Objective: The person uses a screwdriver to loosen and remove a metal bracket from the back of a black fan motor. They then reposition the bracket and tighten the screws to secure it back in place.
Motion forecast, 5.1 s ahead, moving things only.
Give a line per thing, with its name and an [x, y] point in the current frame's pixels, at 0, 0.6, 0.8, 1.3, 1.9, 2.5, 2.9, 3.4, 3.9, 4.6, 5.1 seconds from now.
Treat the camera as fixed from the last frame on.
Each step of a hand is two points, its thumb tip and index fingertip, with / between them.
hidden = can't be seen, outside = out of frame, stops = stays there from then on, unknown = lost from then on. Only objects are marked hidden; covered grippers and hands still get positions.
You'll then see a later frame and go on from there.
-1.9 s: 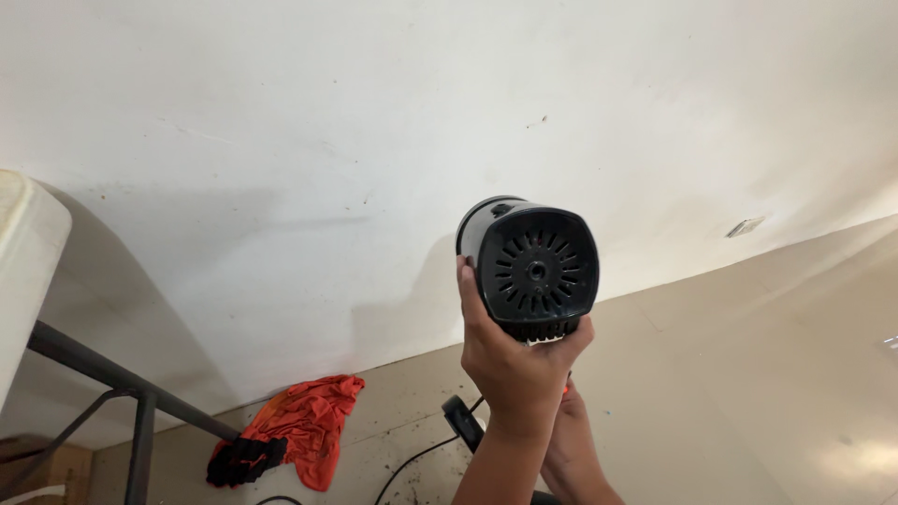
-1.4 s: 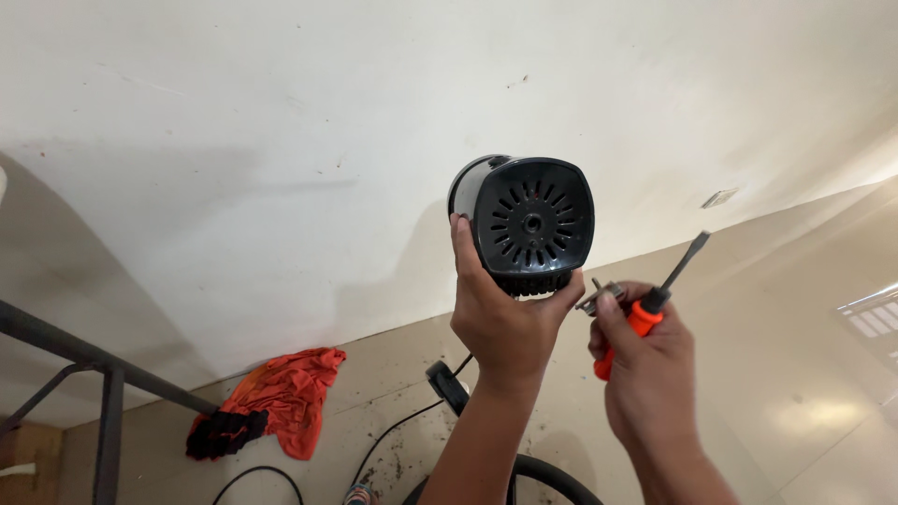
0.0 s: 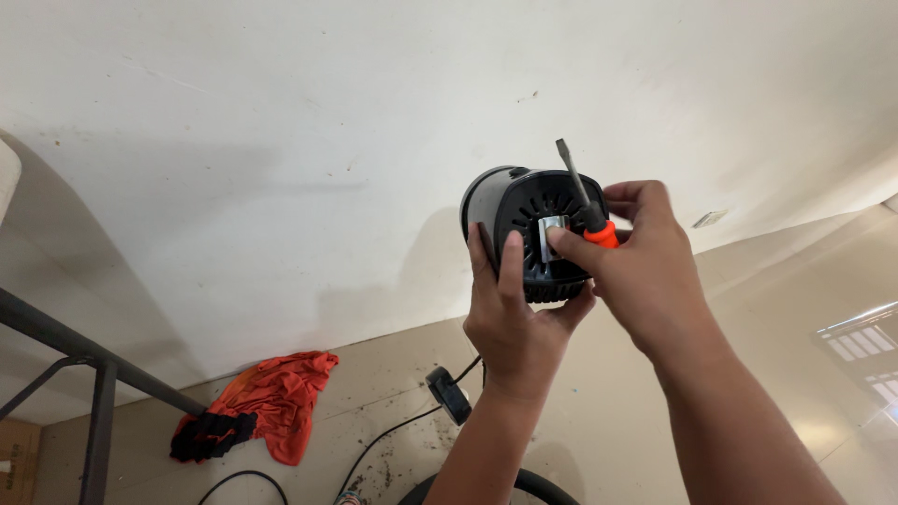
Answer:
orange-handled screwdriver: [593, 219] [598, 219] [597, 229] [607, 236] [614, 236] [604, 243] [607, 248] [605, 243] [619, 279] [679, 278] [689, 278]
left hand: [601, 278]/[509, 234] [590, 282]/[543, 228] [594, 281]/[537, 232] [600, 280]/[541, 229] [587, 278]/[539, 227] [591, 281]/[535, 226] [591, 278]/[540, 229] [588, 283]/[551, 242] [587, 279]/[554, 242] [587, 279]/[553, 241] [582, 271]/[550, 235]
right hand: [550, 225]/[605, 189] [555, 235]/[585, 210] [554, 234]/[588, 209] [557, 235]/[607, 230] [565, 253]/[577, 255] [566, 246]/[601, 221] [570, 249]/[604, 247] [564, 248]/[599, 246] [605, 316]/[641, 261] [670, 286]/[749, 271] [681, 290]/[747, 284]

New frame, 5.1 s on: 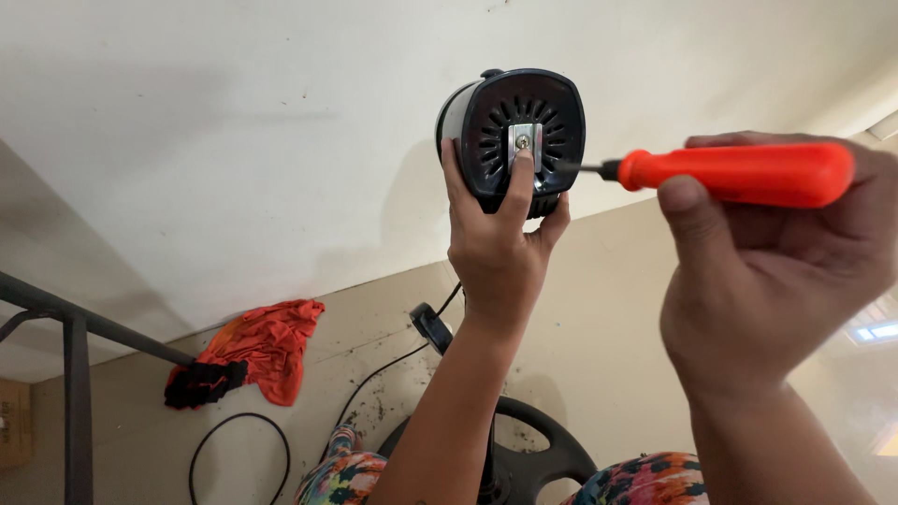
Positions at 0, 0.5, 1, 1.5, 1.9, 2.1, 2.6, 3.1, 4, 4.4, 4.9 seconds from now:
orange-handled screwdriver: [681, 171] [635, 165] [635, 151] [630, 135] [622, 141] [616, 139] [612, 137] [629, 150] [634, 140] [631, 136] [623, 139]
right hand: [672, 185]/[745, 170] [627, 174]/[691, 157] [626, 168]/[694, 141] [626, 159]/[723, 101] [636, 132]/[679, 86] [655, 137]/[684, 68] [625, 146]/[649, 93] [616, 151]/[690, 99] [678, 141]/[740, 104] [644, 166]/[709, 100] [614, 173]/[708, 98]

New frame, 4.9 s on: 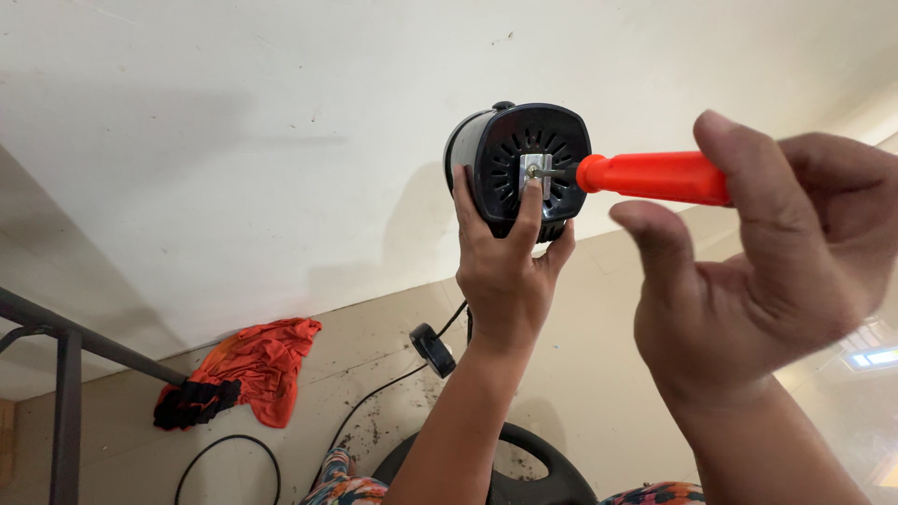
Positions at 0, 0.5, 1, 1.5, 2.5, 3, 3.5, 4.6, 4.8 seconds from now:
orange-handled screwdriver: [636, 174] [631, 182] [638, 175] [638, 174] [634, 213] [647, 179] [642, 184] [646, 160] [643, 156]
left hand: [575, 220]/[537, 172] [572, 220]/[537, 172] [574, 223]/[538, 173] [575, 222]/[537, 174] [576, 221]/[541, 173] [575, 220]/[539, 173] [575, 220]/[538, 174] [577, 220]/[516, 166] [577, 220]/[515, 172]
right hand: [627, 205]/[716, 140] [674, 206]/[693, 183] [671, 189]/[764, 139] [659, 191]/[722, 145] [627, 214]/[677, 193] [673, 175]/[736, 148] [680, 208]/[742, 183] [670, 177]/[745, 121] [685, 187]/[734, 130]

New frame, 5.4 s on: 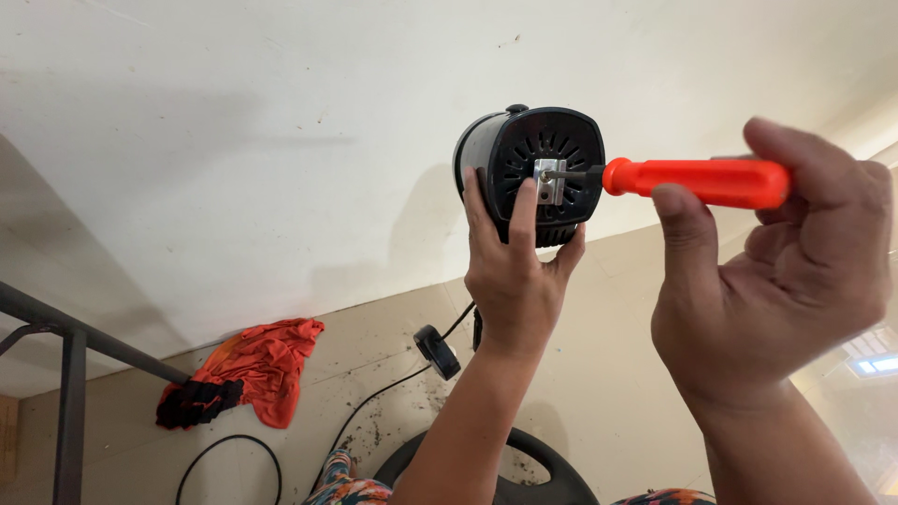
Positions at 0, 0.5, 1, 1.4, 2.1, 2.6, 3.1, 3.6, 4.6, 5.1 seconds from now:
orange-handled screwdriver: [659, 178] [657, 190] [663, 191] [644, 186] [644, 188] [648, 197] [624, 181] [617, 199] [610, 186] [615, 188]
left hand: [587, 222]/[528, 178] [581, 234]/[543, 146] [583, 231]/[539, 148] [582, 229]/[530, 158] [583, 231]/[524, 186] stops
right hand: [673, 207]/[757, 154] [686, 207]/[740, 172] [699, 220]/[760, 177] [659, 202]/[731, 163] [613, 191]/[683, 158] [641, 207]/[715, 203] [698, 179]/[682, 178] [679, 240]/[683, 192] [653, 195]/[689, 197] [670, 195]/[690, 192]

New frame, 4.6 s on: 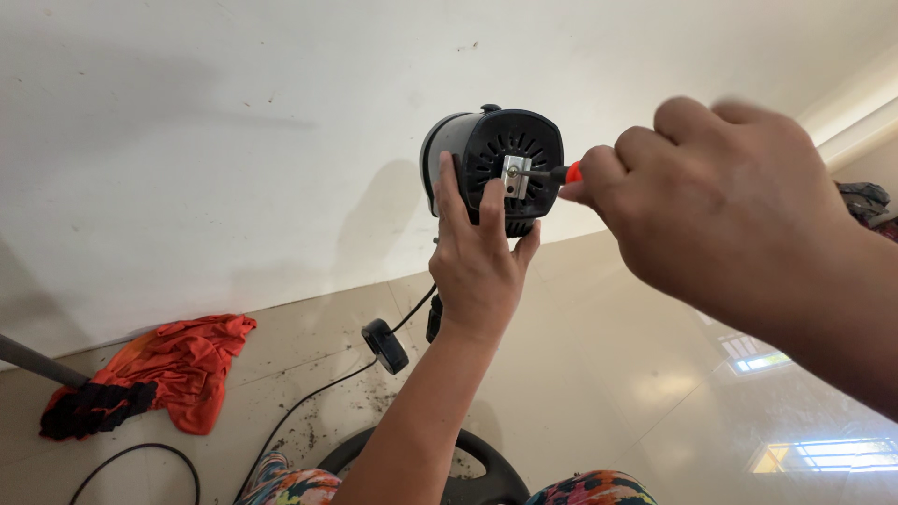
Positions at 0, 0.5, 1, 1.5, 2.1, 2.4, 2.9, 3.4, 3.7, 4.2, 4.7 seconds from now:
orange-handled screwdriver: [574, 174] [578, 176] [574, 181] [586, 182] [585, 180] [571, 181] [587, 177] [625, 165] [637, 143] [615, 152] [628, 208]
left hand: [538, 222]/[496, 177] [538, 221]/[496, 176] [538, 221]/[497, 176] [539, 222]/[495, 174] [541, 222]/[494, 173] [541, 221]/[494, 172] [542, 222]/[494, 173] [542, 222]/[490, 174] [542, 221]/[491, 176] [545, 221]/[501, 173] [545, 223]/[515, 169]
right hand: [609, 183]/[639, 185] [623, 184]/[639, 181] [637, 184]/[612, 175] [604, 223]/[638, 167] [616, 201]/[652, 183] [634, 194]/[606, 179] [597, 207]/[638, 175] [629, 193]/[669, 173] [582, 178]/[620, 194] [560, 196]/[599, 201] [639, 238]/[657, 205]

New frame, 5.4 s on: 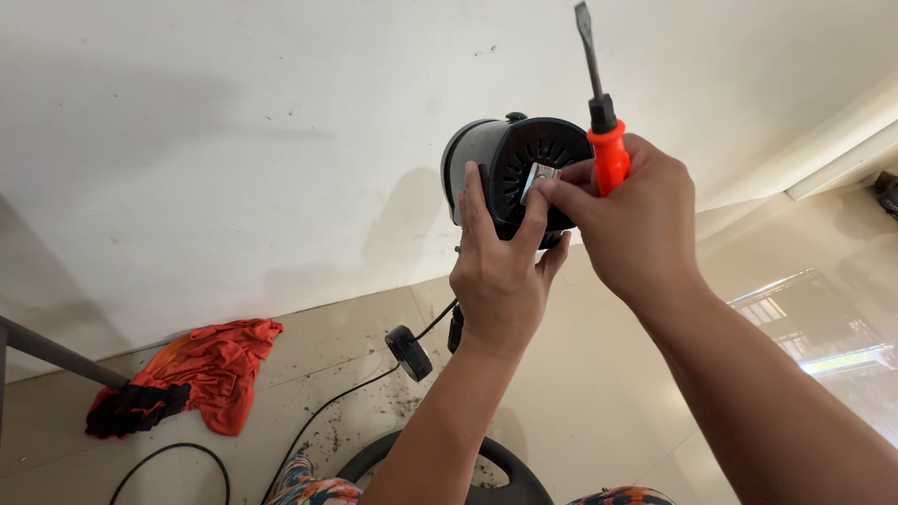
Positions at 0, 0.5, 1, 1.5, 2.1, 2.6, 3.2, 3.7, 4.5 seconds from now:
black fan motor housing: [521, 180] [525, 179] [540, 180] [538, 182] [538, 178] [546, 175] [553, 179] [560, 180] [552, 178]
orange-handled screwdriver: [605, 126] [723, 134] [719, 242] [702, 240] [685, 247] [705, 223] [695, 232] [677, 239] [571, 275]
silver metal bracket with screw: [540, 182] [580, 188] [604, 257] [591, 256] [580, 263] [608, 230] [599, 239] [592, 243] [510, 284]
left hand: [569, 231]/[543, 178] [572, 230]/[503, 177] [576, 227]/[500, 183] [577, 235]/[484, 196] [574, 232]/[495, 197] [579, 228]/[508, 194] [587, 231]/[501, 189] [592, 231]/[506, 185] [581, 238]/[500, 197]
right hand: [547, 185]/[577, 181] [594, 172]/[654, 186] [622, 248]/[655, 260] [606, 249]/[641, 264] [596, 254]/[628, 269] [621, 224]/[650, 245] [611, 232]/[640, 251] [602, 238]/[625, 255] [505, 287]/[505, 292]

